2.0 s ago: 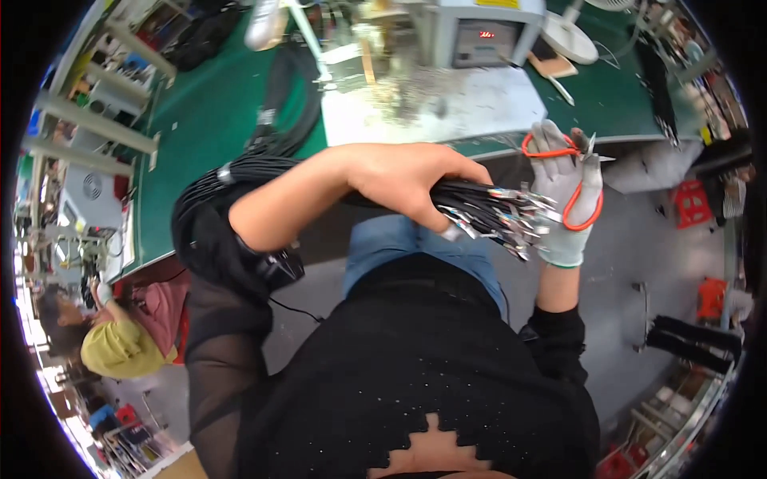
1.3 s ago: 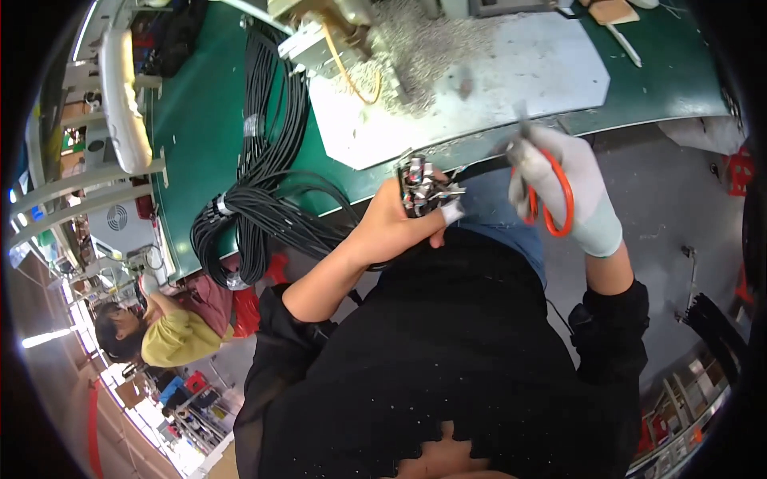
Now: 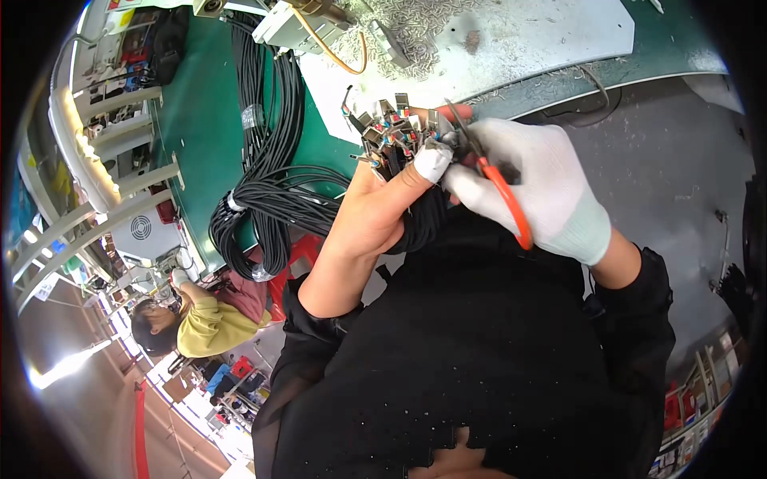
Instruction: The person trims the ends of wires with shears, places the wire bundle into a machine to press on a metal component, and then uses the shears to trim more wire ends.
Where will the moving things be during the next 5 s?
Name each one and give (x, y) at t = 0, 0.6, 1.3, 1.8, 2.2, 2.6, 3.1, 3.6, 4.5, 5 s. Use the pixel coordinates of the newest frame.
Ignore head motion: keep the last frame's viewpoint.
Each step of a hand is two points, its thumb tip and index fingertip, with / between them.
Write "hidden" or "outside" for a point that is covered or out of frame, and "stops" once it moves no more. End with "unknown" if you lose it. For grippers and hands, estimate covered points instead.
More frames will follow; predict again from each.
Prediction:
orange-handled shears: (491, 177) (553, 162) (516, 173) (545, 117) (525, 162) (506, 159) (494, 195) (493, 196) (505, 204) (506, 204)
left hand: (430, 141)/(448, 112) (469, 189)/(461, 172) (444, 211)/(452, 199) (487, 225)/(490, 197) (461, 199)/(455, 172) (440, 186)/(430, 169) (453, 172)/(436, 159) (456, 173)/(433, 151) (457, 183)/(453, 139) (460, 168)/(457, 154)
right hand: (465, 166)/(470, 152) (523, 134)/(517, 158) (479, 191)/(469, 195) (490, 168)/(489, 151) (490, 147)/(498, 154) (471, 159)/(471, 179) (498, 176)/(486, 134) (497, 179)/(485, 139) (479, 192)/(478, 175) (494, 182)/(494, 170)

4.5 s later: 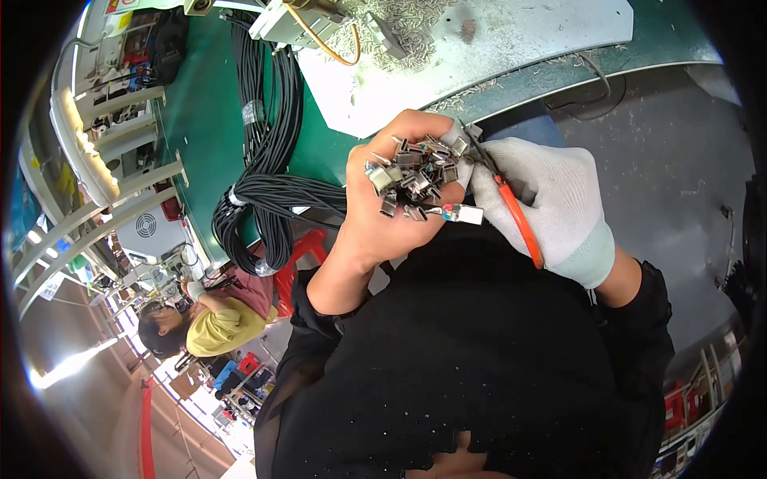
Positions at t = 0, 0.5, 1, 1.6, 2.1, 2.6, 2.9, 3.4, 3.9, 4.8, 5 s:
black cable bundle with metal connectors: (282, 195) (279, 198) (251, 187) (246, 162) (245, 163) (244, 157) (247, 163) (247, 184) (244, 176) (245, 168) (242, 176)
orange-handled shears: (505, 193) (506, 193) (514, 103) (423, 19) (418, 18) (419, 15) (425, 18) (481, 63) (418, 21) (421, 21) (433, 25)
left hand: (455, 172)/(449, 127) (458, 157)/(455, 143) (331, 89)/(347, 82) (359, 46)/(360, 45) (367, 47)/(363, 48) (368, 53)/(368, 53) (367, 60)/(371, 59) (337, 87)/(352, 81) (359, 48)/(364, 52) (367, 49)/(365, 52) (332, 52)/(348, 59)
right hand: (477, 180)/(477, 163) (493, 170)/(493, 159) (479, 83)/(488, 106) (383, 18)/(414, 37) (376, 18)/(408, 37) (383, 27)/(408, 35) (387, 25)/(409, 34) (444, 50)/(468, 74) (379, 19)/(407, 38) (386, 27)/(409, 36) (403, 24)/(423, 46)

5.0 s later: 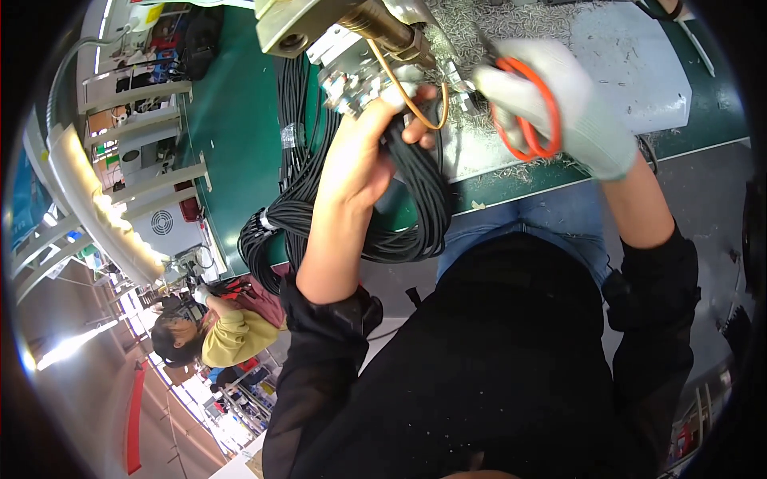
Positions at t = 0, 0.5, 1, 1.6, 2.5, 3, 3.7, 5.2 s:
black cable bundle with metal connectors: (292, 219) (303, 245) (323, 257) (324, 260) (345, 253) (335, 252) (327, 253) (297, 196)
orange-handled shears: (519, 90) (481, 231) (558, 234) (573, 263) (565, 269) (559, 266) (552, 261) (505, 75)
left hand: (405, 94)/(418, 102) (433, 194)/(452, 173) (503, 205)/(506, 212) (503, 261)/(508, 248) (524, 236)/(531, 204) (521, 229)/(514, 197) (509, 221)/(503, 211) (437, 94)/(435, 93)
right hand: (491, 83)/(503, 108) (453, 236)/(463, 223) (533, 221)/(536, 226) (553, 249)/(549, 261) (548, 254)/(554, 239) (542, 247)/(545, 230) (531, 250)/(533, 243) (477, 88)/(473, 83)

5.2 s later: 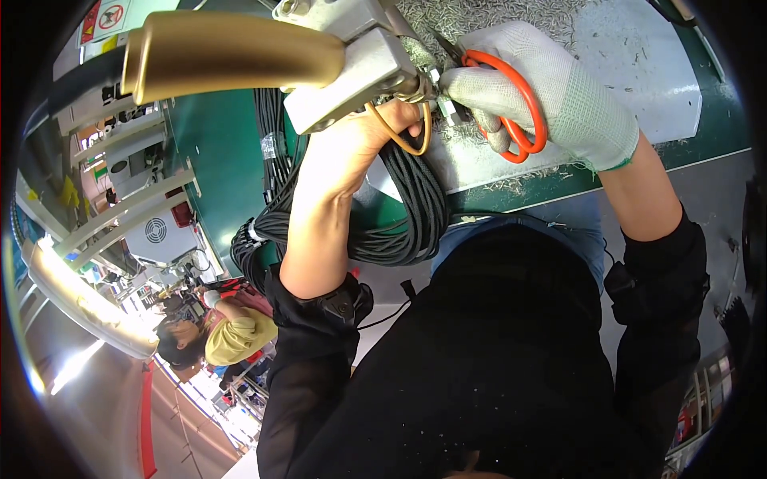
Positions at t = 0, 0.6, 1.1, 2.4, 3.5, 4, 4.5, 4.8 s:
black cable bundle with metal connectors: (278, 226) (274, 239) (294, 273) (311, 286) (307, 277) (280, 244) (275, 228) (279, 226)
orange-handled shears: (493, 84) (568, 139) (536, 249) (536, 285) (545, 281) (499, 105) (498, 89) (500, 89)
left hand: (417, 107)/(416, 104) (375, 142)/(378, 121) (475, 267)/(480, 221) (503, 255)/(491, 229) (461, 221)/(468, 207) (403, 105)/(410, 100) (421, 102)/(418, 100) (427, 110)/(423, 97)
right hand: (461, 102)/(458, 92) (539, 132)/(542, 138) (494, 247)/(496, 231) (545, 264)/(548, 245) (522, 265)/(518, 265) (459, 95)/(481, 120) (468, 100)/(495, 110) (459, 81)/(494, 115)

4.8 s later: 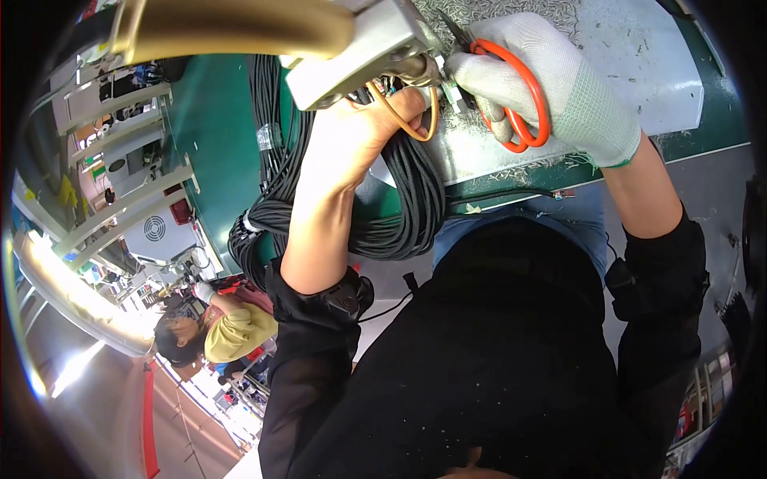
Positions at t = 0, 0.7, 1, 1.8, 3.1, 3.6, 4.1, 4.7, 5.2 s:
black cable bundle with metal connectors: (273, 217) (270, 231) (284, 257) (309, 292) (297, 275) (309, 289) (299, 272) (279, 236) (273, 217)
orange-handled shears: (497, 73) (568, 133) (531, 213) (619, 265) (539, 301) (539, 296) (521, 277) (502, 88) (489, 71)
left hand: (423, 97)/(419, 84) (372, 130)/(374, 101) (440, 244)/(447, 158) (470, 266)/(480, 196) (476, 243)/(446, 212) (495, 264)/(494, 246) (488, 233)/(469, 209) (408, 91)/(410, 96) (417, 88)/(408, 81)
right hand: (455, 65)/(492, 100) (535, 123)/(543, 143) (502, 196)/(518, 182) (579, 239)/(591, 202) (532, 260)/(542, 235) (519, 281)/(524, 259) (518, 243)/(519, 227) (465, 83)/(487, 108) (450, 81)/(468, 84)

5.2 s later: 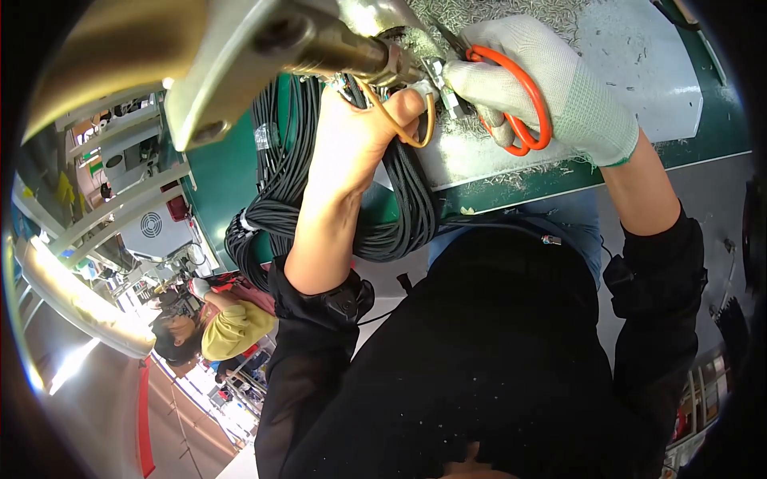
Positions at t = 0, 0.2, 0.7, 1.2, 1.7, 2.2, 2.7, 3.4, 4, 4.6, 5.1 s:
black cable bundle with metal connectors: (274, 219) (276, 217) (277, 221) (284, 254) (307, 276) (303, 278) (304, 279) (299, 266) (274, 225) stops
orange-handled shears: (494, 78) (496, 81) (495, 76) (491, 235) (588, 257) (537, 274) (530, 288) (543, 273) (494, 77) stops
left hand: (422, 93)/(412, 85) (420, 96)/(407, 90) (420, 91)/(416, 88) (455, 224)/(458, 199) (489, 255)/(491, 226) (495, 234)/(487, 222) (491, 257)/(489, 236) (475, 221)/(474, 211) (413, 89)/(411, 91) (417, 89)/(409, 92) (414, 86)/(418, 91)
right hand: (455, 87)/(472, 90) (479, 123)/(459, 95) (473, 118)/(460, 87) (480, 209)/(491, 185) (556, 243)/(556, 254) (542, 245)/(548, 229) (516, 273)/(520, 257) (512, 257)/(517, 256) (453, 73)/(477, 92) (449, 74)/(488, 108) (472, 99)/(466, 84)

